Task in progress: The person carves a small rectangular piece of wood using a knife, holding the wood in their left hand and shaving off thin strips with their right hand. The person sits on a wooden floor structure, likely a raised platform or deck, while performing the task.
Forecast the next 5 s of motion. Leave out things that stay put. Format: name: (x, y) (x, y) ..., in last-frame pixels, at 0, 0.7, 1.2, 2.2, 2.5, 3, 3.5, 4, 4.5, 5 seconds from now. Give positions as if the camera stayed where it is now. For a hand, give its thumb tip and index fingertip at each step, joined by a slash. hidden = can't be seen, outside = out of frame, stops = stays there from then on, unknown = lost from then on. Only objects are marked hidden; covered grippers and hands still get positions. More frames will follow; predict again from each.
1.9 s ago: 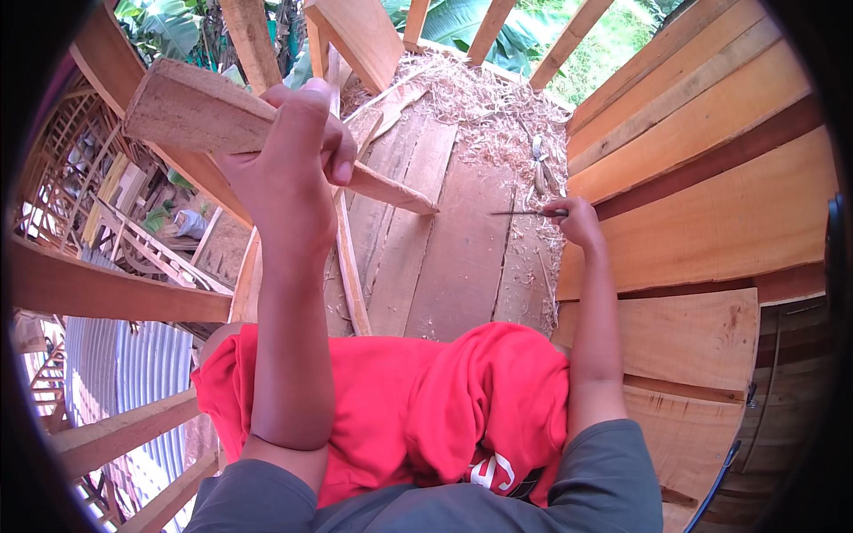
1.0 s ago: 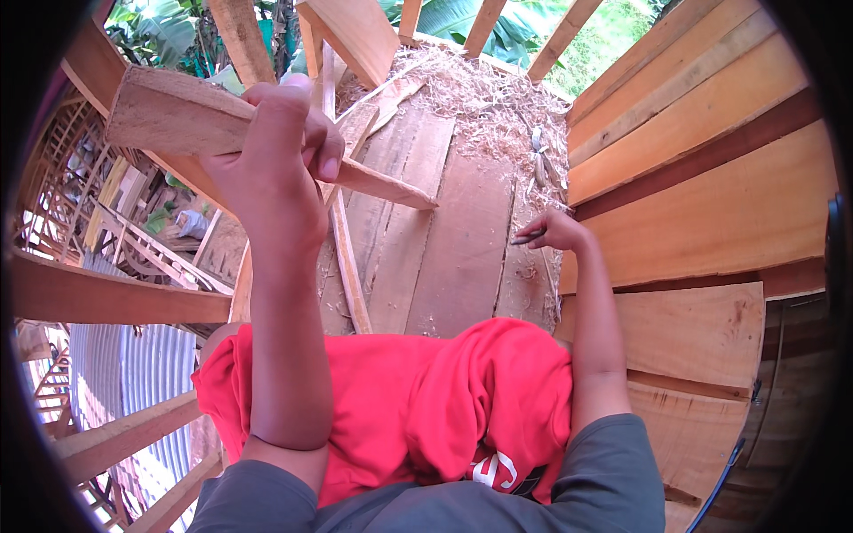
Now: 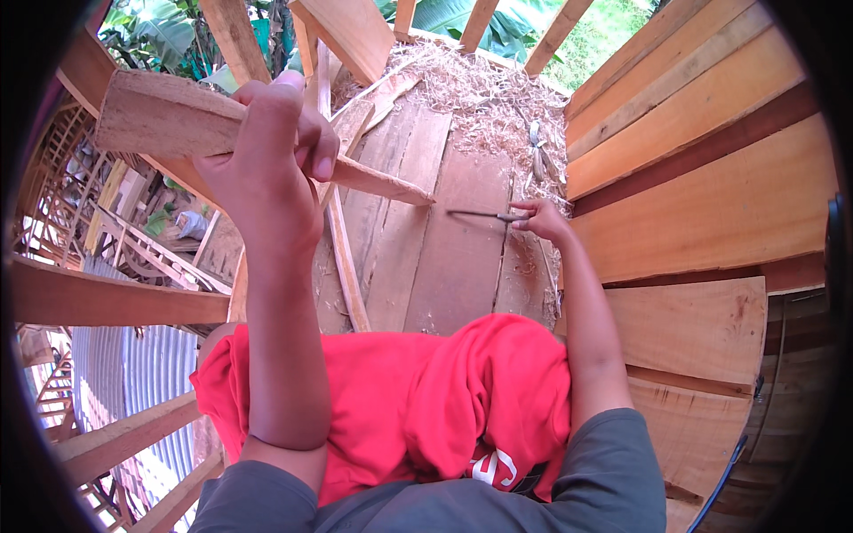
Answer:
carving knife: (493, 216) (487, 188) (488, 182) (488, 172) (478, 173) (483, 172) (468, 166) (487, 155) (495, 141) (483, 153)
left hand: (292, 78)/(270, 144) (290, 77)/(280, 128) (290, 74)/(273, 139) (291, 74)/(270, 144) (285, 77)/(269, 144) (291, 75)/(275, 143) (303, 74)/(286, 125) (300, 75)/(284, 129) (300, 75)/(282, 132) (297, 76)/(275, 144)
right hand: (514, 226)/(512, 211) (501, 205)/(498, 189) (503, 199)/(501, 184) (498, 187)/(499, 172) (495, 188)/(496, 173) (497, 188)/(497, 176) (473, 178)/(470, 182) (496, 165)/(490, 166) (498, 158)/(501, 149) (491, 167)/(492, 154)

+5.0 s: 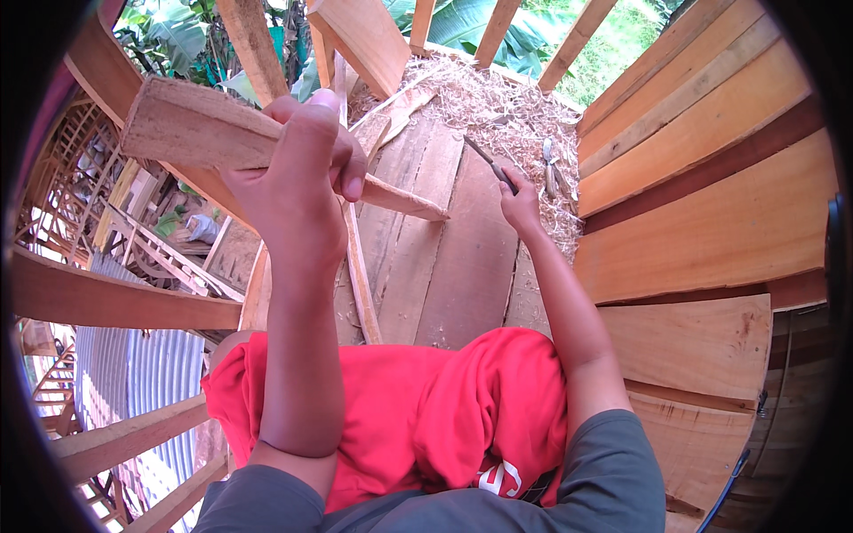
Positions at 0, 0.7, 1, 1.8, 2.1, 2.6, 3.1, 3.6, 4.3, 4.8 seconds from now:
tapered wooden board: (263, 141) (269, 145) (265, 146) (259, 147) (264, 144) (265, 145) (285, 135) (281, 134) (255, 147) (246, 150)
carving knife: (496, 168) (507, 157) (495, 170) (507, 134) (486, 162) (486, 155) (498, 209) (500, 257) (432, 206) (427, 196)
left hand: (324, 93)/(300, 160) (332, 92)/(313, 164) (327, 95)/(311, 160) (326, 99)/(309, 161) (331, 98)/(316, 155) (333, 95)/(313, 155) (348, 94)/(335, 128) (342, 101)/(326, 124) (312, 106)/(299, 149) (304, 107)/(284, 167)
right hand: (503, 182)/(505, 169) (510, 175)/(513, 161) (508, 181)/(509, 172) (509, 156)/(510, 150) (493, 176)/(494, 167) (501, 167)/(497, 165) (506, 230)/(503, 232) (500, 270)/(506, 276) (438, 216)/(435, 244) (439, 218)/(443, 222)

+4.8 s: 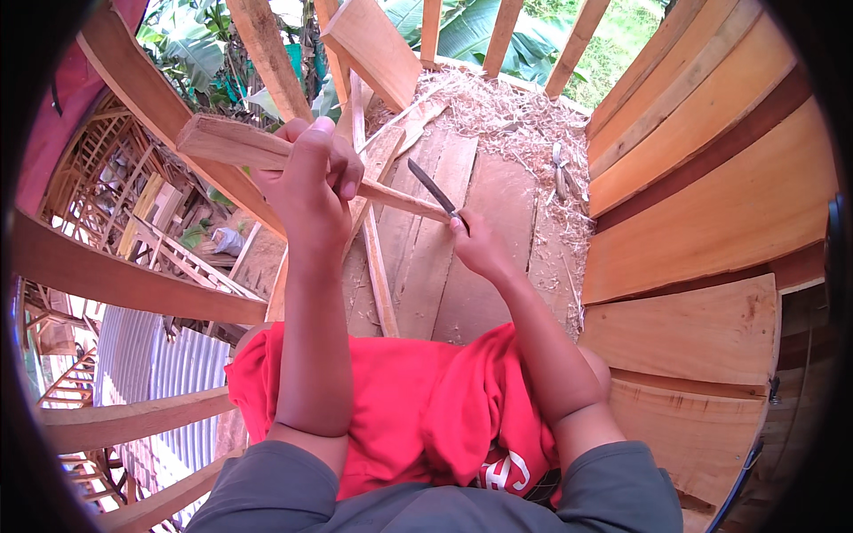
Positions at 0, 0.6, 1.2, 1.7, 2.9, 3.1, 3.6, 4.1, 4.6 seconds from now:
tapered wooden board: (277, 153) (278, 151) (312, 167) (328, 189) (355, 186) (356, 175) (277, 165) (367, 183) (352, 182)
carving knife: (443, 200) (452, 211) (428, 195) (436, 198) (436, 189) (454, 193) (421, 192) (419, 183) (425, 190)
left hand: (323, 119)/(309, 167) (326, 118)/(310, 164) (365, 130)/(349, 171) (378, 146)/(365, 192) (419, 146)/(400, 190) (401, 135)/(387, 175) (332, 124)/(318, 170) (312, 121)/(305, 161) (296, 120)/(290, 157)
right hand: (454, 220)/(458, 224) (459, 220)/(458, 249) (457, 210)/(446, 236) (462, 219)/(450, 241) (471, 209)/(460, 229) (466, 208)/(459, 234) (446, 216)/(449, 232) (441, 205)/(441, 228) (443, 209)/(444, 227)

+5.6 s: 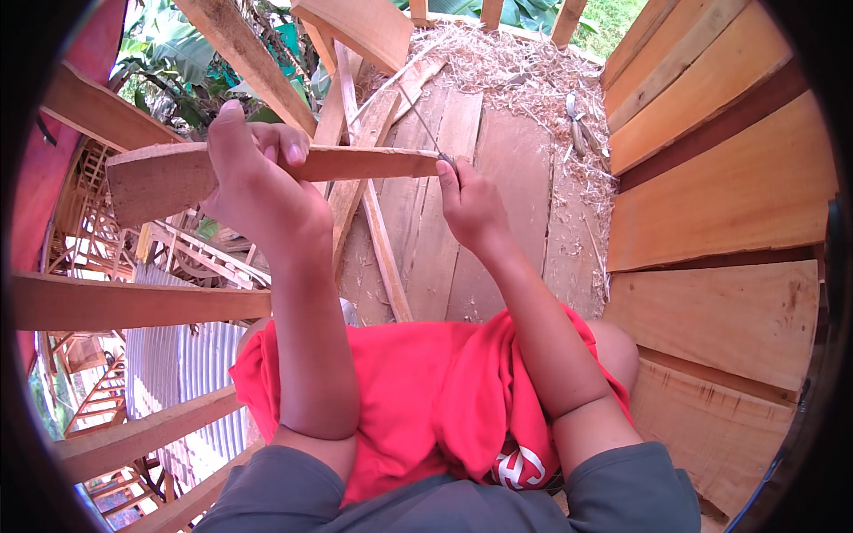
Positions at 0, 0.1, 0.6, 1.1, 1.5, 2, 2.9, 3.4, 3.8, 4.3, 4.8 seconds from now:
tapered wooden board: (313, 164) (328, 155) (330, 156) (337, 155) (331, 156) (314, 161) (331, 157) (327, 159) (296, 157) (306, 161) (317, 155)
carving knife: (435, 143) (459, 153) (460, 155) (464, 157) (456, 155) (460, 143) (446, 149) (450, 152) (423, 161) (436, 145) (461, 157)
left hand: (237, 97)/(245, 138) (238, 96)/(246, 136) (244, 94)/(250, 143) (253, 89)/(258, 141) (246, 92)/(251, 142) (239, 97)/(248, 142) (257, 90)/(265, 138) (254, 88)/(258, 142) (227, 99)/(231, 143) (245, 93)/(252, 139) (246, 91)/(249, 141)

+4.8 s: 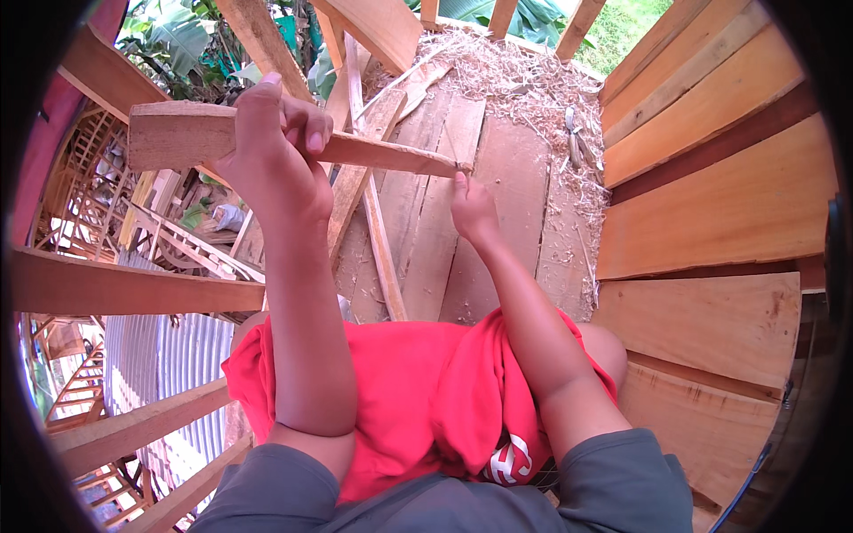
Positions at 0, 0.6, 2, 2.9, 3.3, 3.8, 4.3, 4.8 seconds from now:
tapered wooden board: (335, 148) (337, 150) (353, 147) (345, 150) (355, 145) (340, 148) (325, 147) (330, 149)
carving knife: (456, 161) (434, 153) (459, 160) (456, 162) (461, 161) (455, 162) (467, 164) (464, 156)
left hand: (268, 77)/(266, 128) (279, 80)/(276, 132) (290, 74)/(285, 129) (285, 76)/(275, 139) (285, 74)/(277, 132) (277, 79)/(271, 139) (261, 84)/(261, 137) (260, 83)/(259, 141)
right hand: (455, 173)/(457, 192) (452, 173)/(453, 191) (460, 174)/(463, 189) (466, 178)/(470, 188) (465, 175)/(467, 188) (471, 172)/(474, 186) (479, 177)/(468, 195) (465, 168)/(467, 202)

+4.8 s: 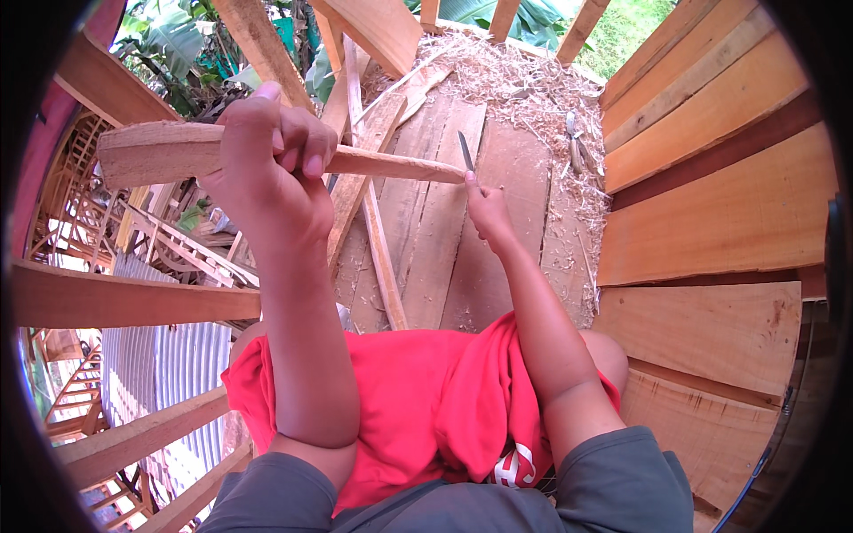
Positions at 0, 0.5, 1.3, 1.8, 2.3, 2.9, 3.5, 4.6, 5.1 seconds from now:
tapered wooden board: (341, 160) (341, 159) (318, 116) (367, 163) (331, 192) (311, 185) (369, 208) (356, 185) (344, 173)
carving knife: (469, 163) (477, 154) (614, 165) (537, 178) (458, 171) (456, 177) (471, 174) (465, 167) (481, 182)
left hand: (266, 86)/(265, 150) (266, 94)/(268, 152) (370, 69)/(373, 102) (453, 137)/(446, 179) (390, 140)/(386, 194) (381, 134)/(360, 195) (452, 160)/(409, 220) (452, 125)/(420, 195) (411, 107)/(383, 182)
right hand: (470, 174)/(472, 208) (488, 161)/(490, 195) (600, 165)/(597, 167) (546, 197)/(540, 205) (490, 190)/(480, 209) (495, 196)/(486, 212) (505, 199)/(489, 218) (500, 195)/(486, 214) (503, 201)/(494, 222)

